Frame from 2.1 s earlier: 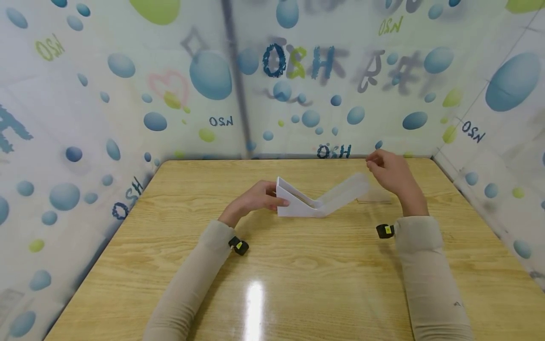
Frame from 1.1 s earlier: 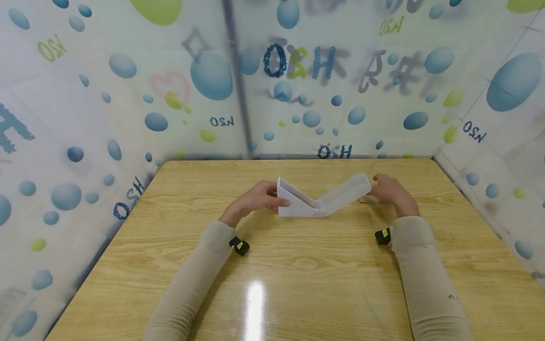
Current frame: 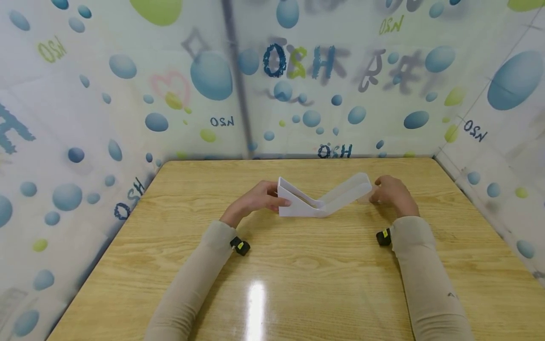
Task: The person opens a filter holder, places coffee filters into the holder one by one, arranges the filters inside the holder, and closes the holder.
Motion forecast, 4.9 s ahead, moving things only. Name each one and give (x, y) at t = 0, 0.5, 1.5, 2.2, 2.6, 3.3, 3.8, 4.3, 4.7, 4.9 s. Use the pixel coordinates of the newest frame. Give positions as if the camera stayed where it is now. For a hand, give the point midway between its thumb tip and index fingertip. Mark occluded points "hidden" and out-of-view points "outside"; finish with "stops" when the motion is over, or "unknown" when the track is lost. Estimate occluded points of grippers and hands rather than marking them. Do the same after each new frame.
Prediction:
brown paper coffee filter: (368, 196) (369, 193) (371, 176) (374, 161) (374, 153) (367, 147) (356, 148) (346, 152) (342, 154) (340, 156)
right hand: (370, 191) (376, 186) (380, 173) (386, 158) (387, 150) (381, 145) (368, 145) (359, 147) (354, 149) (352, 150)

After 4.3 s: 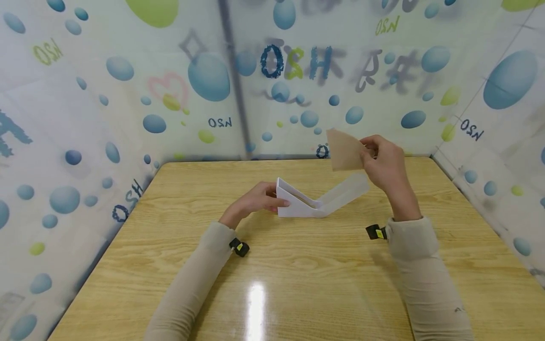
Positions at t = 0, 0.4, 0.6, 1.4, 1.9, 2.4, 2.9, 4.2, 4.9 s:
brown paper coffee filter: (344, 152) (340, 154) (338, 155) (329, 159) (326, 161) (322, 163) (319, 165) (301, 180) (297, 182)
right hand: (357, 147) (352, 148) (350, 149) (340, 153) (337, 155) (333, 156) (330, 158) (311, 172) (307, 176)

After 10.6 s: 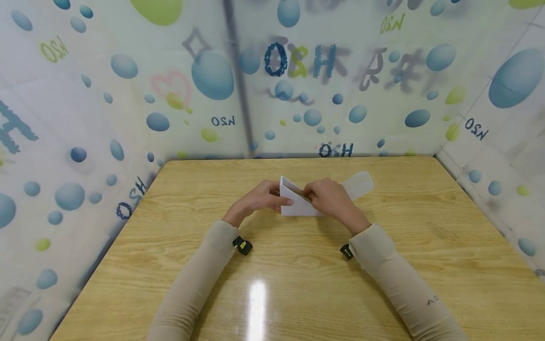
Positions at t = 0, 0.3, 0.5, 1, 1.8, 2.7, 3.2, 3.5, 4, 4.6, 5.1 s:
right hand: (301, 195) (302, 194) (302, 194) (303, 191) (308, 187) (315, 183) (323, 176) (333, 168) (350, 171) (352, 186) (351, 189)

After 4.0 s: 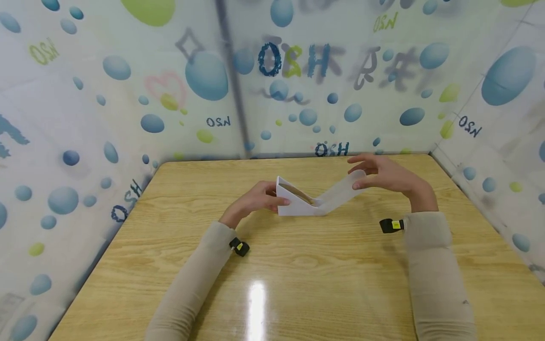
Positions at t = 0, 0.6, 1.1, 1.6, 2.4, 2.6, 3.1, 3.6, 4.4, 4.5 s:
right hand: (345, 170) (348, 186) (347, 188) (342, 186) (334, 182) (332, 183) (327, 182) (322, 181) stops

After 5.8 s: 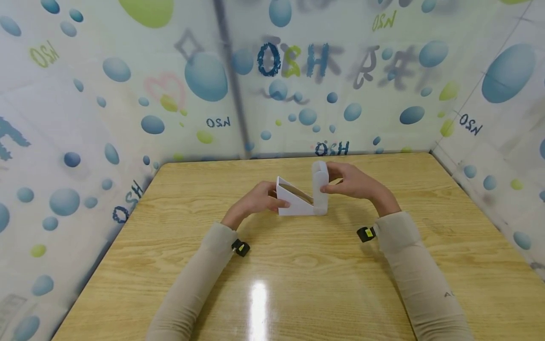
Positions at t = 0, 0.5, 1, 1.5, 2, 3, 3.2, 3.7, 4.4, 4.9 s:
right hand: (314, 182) (312, 184) (310, 186) (309, 186) (308, 188) (305, 190) (305, 190) (303, 191) (300, 192) (299, 193)

